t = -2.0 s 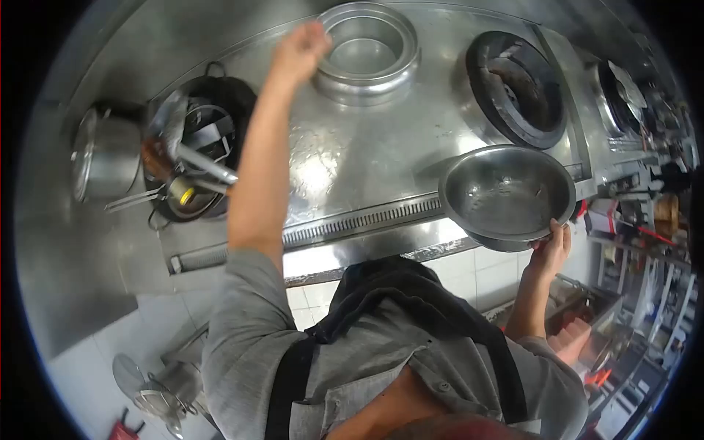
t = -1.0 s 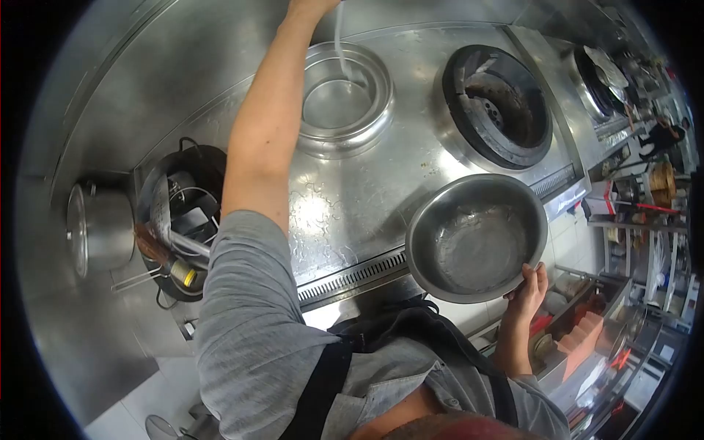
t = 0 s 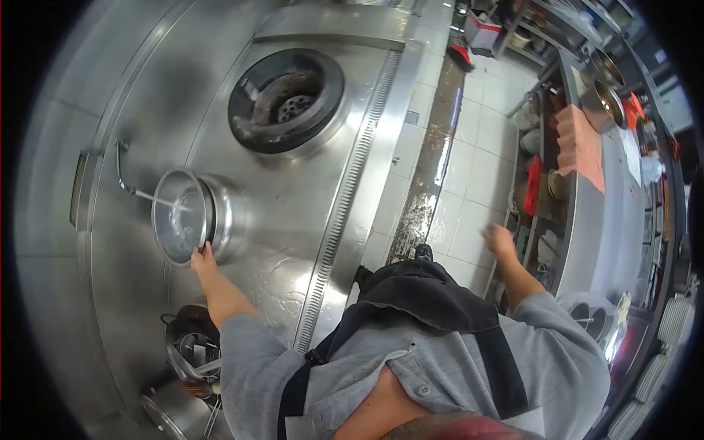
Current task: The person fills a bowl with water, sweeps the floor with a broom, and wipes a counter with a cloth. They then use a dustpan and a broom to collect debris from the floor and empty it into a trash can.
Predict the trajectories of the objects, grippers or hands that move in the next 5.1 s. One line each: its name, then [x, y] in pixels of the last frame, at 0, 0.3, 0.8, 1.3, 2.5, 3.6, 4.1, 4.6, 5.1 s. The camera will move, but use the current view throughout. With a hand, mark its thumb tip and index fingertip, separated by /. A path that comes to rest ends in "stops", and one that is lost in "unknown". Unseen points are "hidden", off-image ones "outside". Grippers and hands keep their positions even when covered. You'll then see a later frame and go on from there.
red and grey broom handle: outside outside outside outside outside hidden outside outside [507, 18]
red broom head with black bristles: [461, 57] [461, 57] [461, 57] [461, 57] [461, 57] [479, 26] outside [533, 40] [531, 130]
left hand: [198, 244]/[199, 241] [303, 207]/[299, 203] [404, 263]/[396, 267] [458, 97]/[451, 98] [451, 66]/[450, 70] [514, 48]/[515, 54] [508, 37]/[506, 41] [514, 61]/[511, 66] [512, 45]/[510, 50]
right hand: [484, 230]/[490, 227] [520, 299]/[522, 301] [538, 188]/[538, 190] [565, 172]/[565, 178] [537, 33]/[542, 38] outside outside outside outside

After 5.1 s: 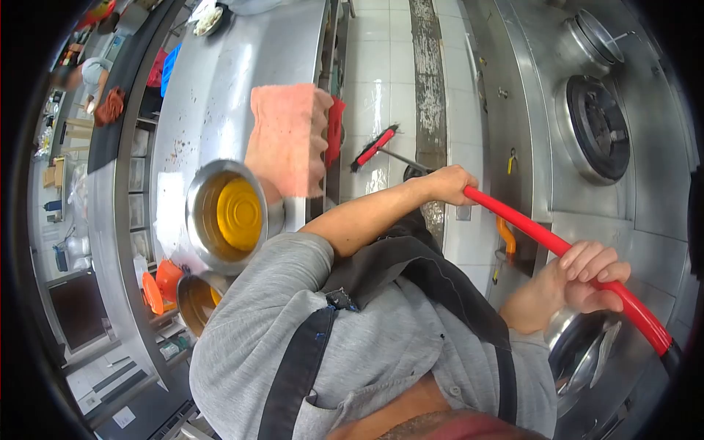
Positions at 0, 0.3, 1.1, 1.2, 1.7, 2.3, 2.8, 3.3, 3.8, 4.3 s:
red and grey broom handle: [517, 220] [504, 106] outside outside outside outside outside outside outside outside
red broom head with black bristles: [375, 147] [371, 132] [379, 44] [387, 27] outside outside outside stops
left hand: [472, 205]/[473, 192] [448, 137]/[443, 133] [417, 4]/[413, 5] outside outside outside outside outside outside outside
right hand: [616, 316]/[602, 276] [598, 98]/[599, 92] outside outside outside unknown

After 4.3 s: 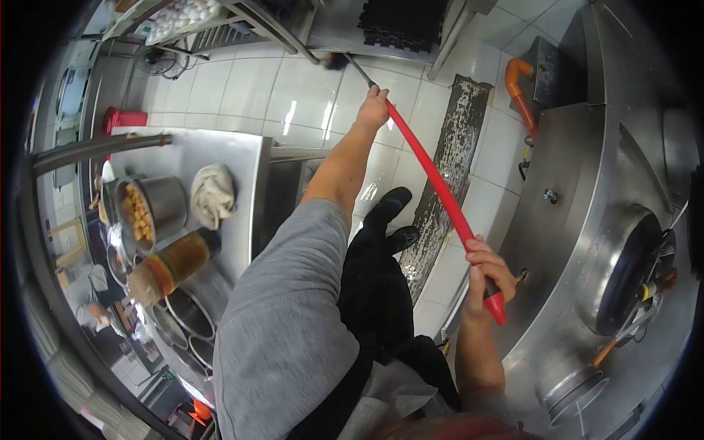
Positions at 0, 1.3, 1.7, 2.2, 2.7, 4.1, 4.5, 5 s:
red and grey broom handle: [431, 174] [509, 201] [518, 182] [528, 191] [504, 153] [607, 262] [624, 339] [599, 414]
red broom head with black bristles: [336, 60] [336, 60] [336, 60] [378, 126] [378, 130] [348, 146] [444, 131] [483, 162]
left hand: [392, 103]/[385, 92] [397, 179]/[395, 176] [369, 154]/[365, 157] [373, 139]/[370, 145] [362, 136]/[359, 137] [350, 144]/[321, 132] [438, 153]/[433, 134] [491, 188]/[502, 151]
right hand: [477, 266]/[483, 266] [653, 306]/[628, 307] [642, 188]/[618, 194] [588, 179]/[570, 189] [532, 143]/[520, 152] unknown

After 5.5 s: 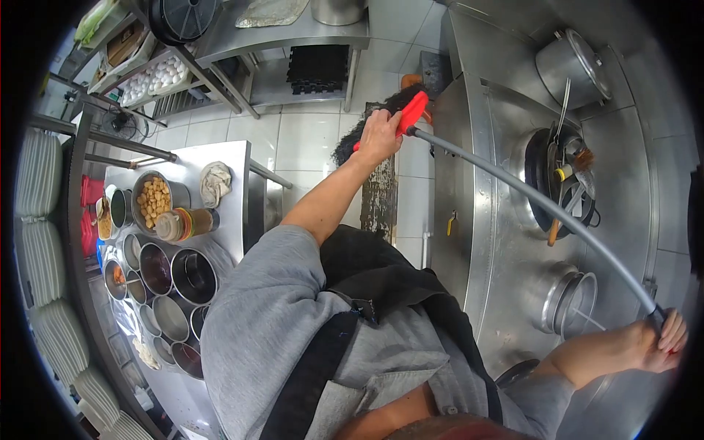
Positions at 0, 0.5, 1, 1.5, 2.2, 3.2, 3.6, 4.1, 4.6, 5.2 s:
red and grey broom handle: [572, 225] [558, 228] [529, 230] [500, 235] [501, 236] [410, 160] [391, 124] [449, 181] [459, 174] [458, 197]
red broom head with black bristles: [391, 124] [381, 130] [357, 144] [344, 157] [344, 144] [319, 142] [305, 102] [362, 110] [402, 73] [440, 84]
left hand: [398, 134]/[401, 113] [389, 141]/[394, 122] [364, 151]/[367, 133] [349, 164]/[351, 147] [342, 155]/[342, 139] [324, 159]/[313, 149] [364, 147]/[363, 134] [395, 176]/[395, 170] [414, 132]/[416, 128] [436, 169]/[433, 165]

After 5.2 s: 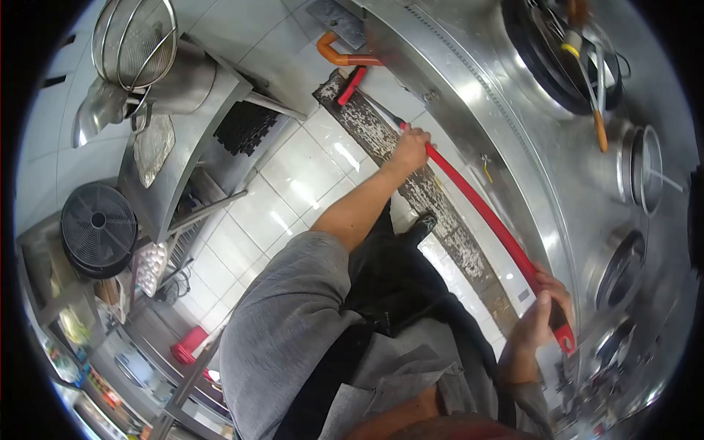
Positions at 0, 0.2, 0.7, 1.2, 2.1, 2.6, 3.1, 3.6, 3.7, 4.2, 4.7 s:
red and grey broom handle: [481, 207] [510, 276] [509, 365] [493, 388] [500, 408] [525, 409] [523, 414] [532, 421] [535, 422] stops
red broom head with black bristles: [351, 86] [410, 136] [518, 251] [540, 327] [551, 364] [561, 373] [556, 391] [557, 399] stops
left hand: [433, 148]/[426, 145] [473, 209]/[466, 206] [489, 288]/[492, 284] [488, 323]/[487, 314] [507, 360]/[508, 355] [527, 367]/[528, 364] [526, 378]/[529, 375] [533, 388]/[534, 385] [534, 392]/[535, 390] [545, 391]/[545, 389] [537, 397]/[538, 395]
right hand: [545, 293]/[543, 287] [563, 378]/[559, 373] [525, 430]/[524, 424] outside outside outside outside outside outside outside outside

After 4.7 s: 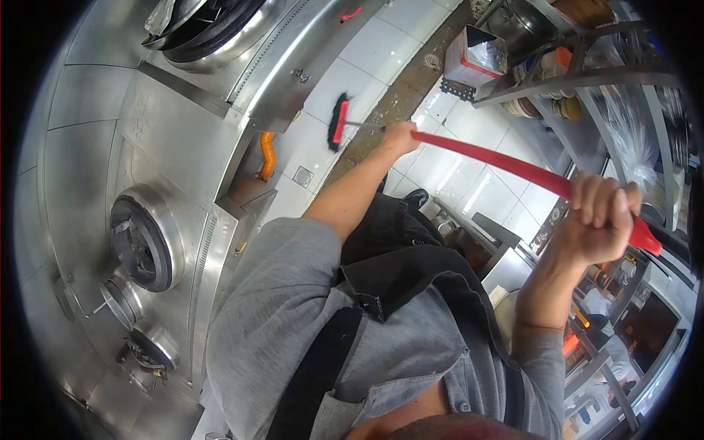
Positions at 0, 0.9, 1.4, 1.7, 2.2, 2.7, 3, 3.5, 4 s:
red and grey broom handle: [489, 157] [492, 203] [502, 188] [499, 182] [509, 160] [557, 93] [571, 87] [582, 71] outside
red broom head with black bristles: [339, 122] [333, 128] [378, 100] [388, 85] [404, 69] [457, 41] [484, 22] outside outside
left hand: [421, 136]/[412, 137] [435, 168]/[425, 167] [448, 146]/[440, 145] [447, 137]/[444, 135] [457, 117]/[449, 119] [487, 87]/[485, 87] [500, 78]/[498, 76] [503, 54]/[498, 52] [488, 5]/[486, 4]
right hand: [621, 196]/[617, 219] [640, 334]/[631, 316] [605, 288]/[595, 289] [591, 284]/[583, 279] [602, 248]/[603, 241] [660, 107]/[653, 117] [667, 105]/[663, 113] unknown

